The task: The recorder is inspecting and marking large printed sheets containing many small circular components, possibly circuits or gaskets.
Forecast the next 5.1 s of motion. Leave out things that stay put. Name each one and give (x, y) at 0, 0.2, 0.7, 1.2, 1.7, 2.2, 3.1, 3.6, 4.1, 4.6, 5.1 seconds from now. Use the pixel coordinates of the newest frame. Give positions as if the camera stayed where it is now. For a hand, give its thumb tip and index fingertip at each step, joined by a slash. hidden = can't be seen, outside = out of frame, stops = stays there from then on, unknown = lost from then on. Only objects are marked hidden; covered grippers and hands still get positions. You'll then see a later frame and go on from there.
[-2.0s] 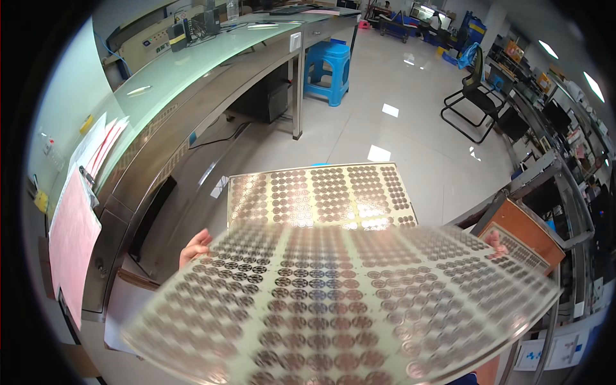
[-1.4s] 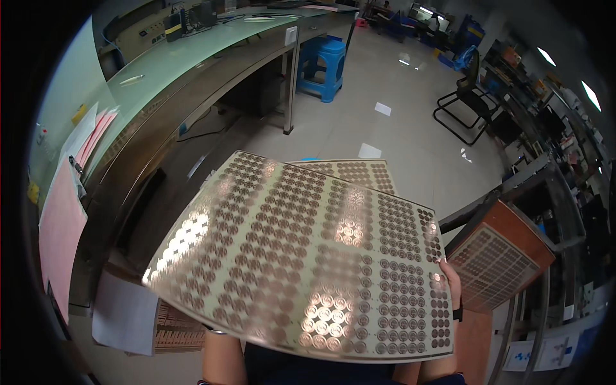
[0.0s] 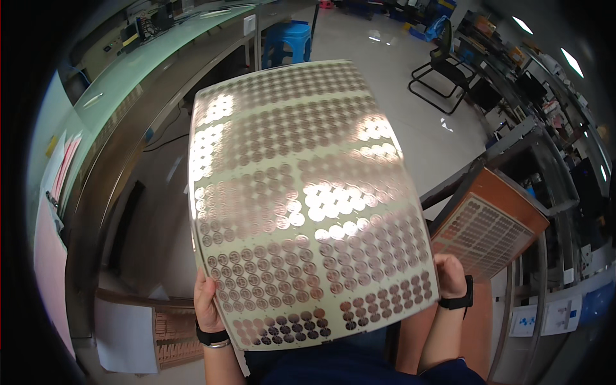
pale green sheet with copper circles: (308, 207) (316, 219) (310, 176) (295, 229) (331, 230) (324, 229) (282, 258) (262, 158) (270, 154) (419, 156) (534, 302)
left hand: (208, 277)/(213, 255) (205, 280)/(222, 257) (231, 284)/(235, 261) (185, 282)/(189, 272) (176, 282)/(181, 270) (164, 280)/(171, 270) (164, 275)/(174, 247) (247, 279)/(237, 248) (226, 277)/(219, 244) (207, 266)/(204, 231) (195, 270)/(194, 247)
right hand: (451, 262)/(423, 264) (426, 223)/(409, 211) (398, 243)/(392, 216) (477, 228)/(459, 211) (444, 234)/(428, 223) (440, 232)/(430, 219) (422, 223)/(406, 218) (388, 257)/(381, 232) (375, 286)/(366, 267) (448, 286)/(443, 257) (496, 309)/(499, 299)

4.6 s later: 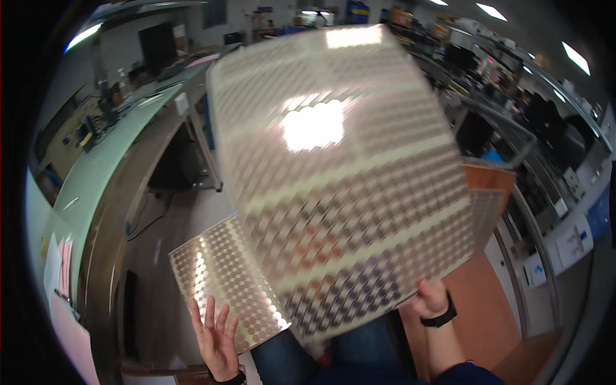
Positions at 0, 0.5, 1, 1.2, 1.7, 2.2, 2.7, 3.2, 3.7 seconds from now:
pale green sheet with copper circles: (342, 183) (524, 260) (461, 275) (460, 243) (446, 226) stops
pale green sheet with copper circles: (229, 281) (229, 281) (229, 281) (229, 281) (262, 272) (241, 276) (258, 277) (264, 274) (265, 324)
left hand: (203, 327)/(193, 299) (197, 334)/(191, 315) (188, 337)/(181, 319) (189, 337)/(184, 322) (211, 333)/(216, 331) (192, 335)/(196, 324) (187, 341)/(196, 336) (170, 342)/(181, 340) (155, 346)/(155, 336)
right hand: (424, 283)/(410, 258) (490, 281)/(491, 271) (438, 282)/(447, 280) (421, 253)/(440, 242) (369, 262)/(366, 249) (387, 244)/(387, 233) (409, 247)/(400, 249) (412, 254)/(399, 251) (408, 223)/(405, 214)

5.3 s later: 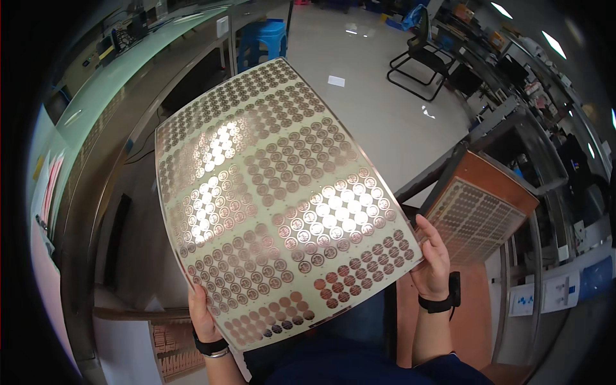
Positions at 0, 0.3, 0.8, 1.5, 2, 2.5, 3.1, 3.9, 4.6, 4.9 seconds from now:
pale green sheet with copper circles: (279, 202) (290, 210) (295, 173) (327, 208) (308, 215) (283, 228) (292, 228) (306, 271) (297, 239) (290, 226)
left hand: (196, 283)/(204, 262) (189, 289)/(199, 267) (210, 283)/(223, 258) (241, 284)/(245, 266) (216, 285)/(216, 267) (175, 292)/(178, 280) (170, 293)/(169, 282) (182, 279)/(175, 260) (195, 274)/(195, 252) (188, 275)/(186, 250)
right hand: (427, 240)/(418, 216) (429, 221)/(393, 214) (393, 228)/(387, 204) (439, 224)/(435, 217) (445, 229)/(439, 225) (442, 223)/(424, 216) (422, 227)/(407, 219) (450, 172)/(440, 166) (437, 225)/(422, 217) (442, 232)/(431, 219)

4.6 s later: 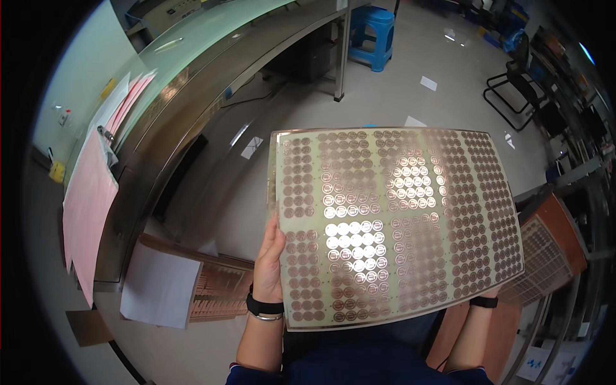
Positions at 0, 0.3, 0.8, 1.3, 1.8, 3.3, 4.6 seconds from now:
pale green sheet with copper circles: (395, 226) (392, 213) (391, 205) (389, 196) (401, 202) (502, 294) hidden
stack of copper-patterned sheets: hidden hidden hidden hidden hidden (522, 263) (532, 286)
left hand: (281, 231)/(286, 209) (279, 230)/(281, 205) (270, 244)/(262, 215) (244, 240)/(236, 218) (240, 239)/(237, 220) (263, 341)/(261, 340) (475, 280)/(480, 257)
right hand: (508, 254)/(498, 242) (508, 262)/(503, 247) (502, 258)/(498, 249) (488, 264)/(492, 240) (489, 268)/(491, 245) (544, 317)/(538, 311) (526, 260)/(532, 259)

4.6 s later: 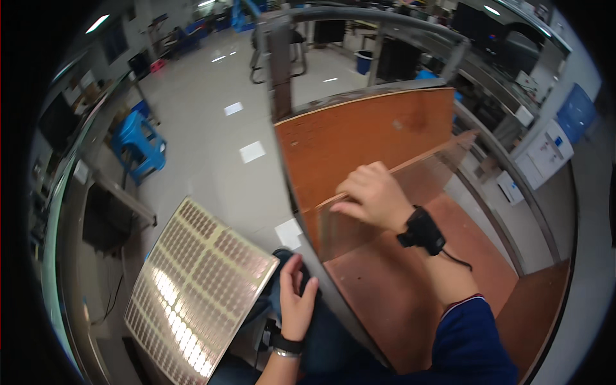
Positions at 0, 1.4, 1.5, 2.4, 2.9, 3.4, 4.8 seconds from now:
stack of copper-patterned sheets: (399, 197) (408, 199) (408, 206) (436, 226) (414, 208) (434, 239) (383, 181)
left hand: (314, 281)/(297, 257) (337, 246)/(335, 244) (341, 248)/(339, 247) (404, 253)/(395, 245) (343, 257)/(338, 258) (380, 270)/(364, 255) (236, 331)/(238, 325)
right hand: (335, 210)/(346, 196) (486, 141)/(472, 142) (486, 141)/(473, 141) (498, 150)/(490, 151) (506, 127)/(496, 130) (521, 178)/(511, 173) (392, 207)/(397, 194)

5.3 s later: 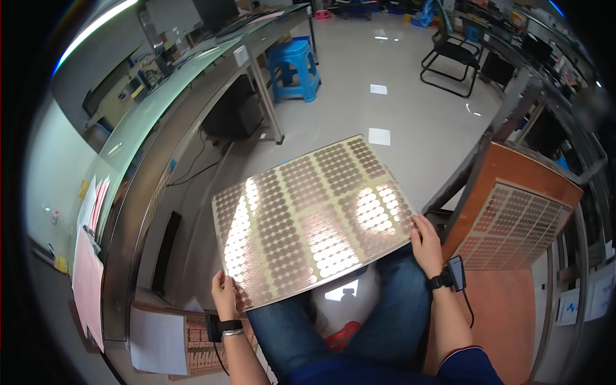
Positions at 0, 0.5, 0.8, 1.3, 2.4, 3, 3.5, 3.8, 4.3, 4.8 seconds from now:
pale green sheet with copper circles: (310, 221) (309, 218) (316, 215) (325, 239) (322, 238) (314, 223) (314, 216) (319, 235) (320, 249) (320, 307)
left hand: (228, 277)/(226, 271) (215, 267)/(227, 259) (209, 273)/(225, 263) (193, 280)/(208, 268) (238, 283)/(246, 267) (206, 289)/(222, 272) (241, 290)/(250, 275) (217, 289)/(221, 277) (206, 288)/(214, 281) (182, 286)/(180, 277)
right hand: (416, 231)/(418, 216) (433, 222)/(432, 212) (462, 218)/(458, 211) (471, 251)/(464, 232) (419, 255)/(406, 233) (404, 253)/(392, 229) (450, 245)/(438, 231) (496, 241)/(485, 222) (460, 256)/(452, 244) (484, 211)/(478, 202)

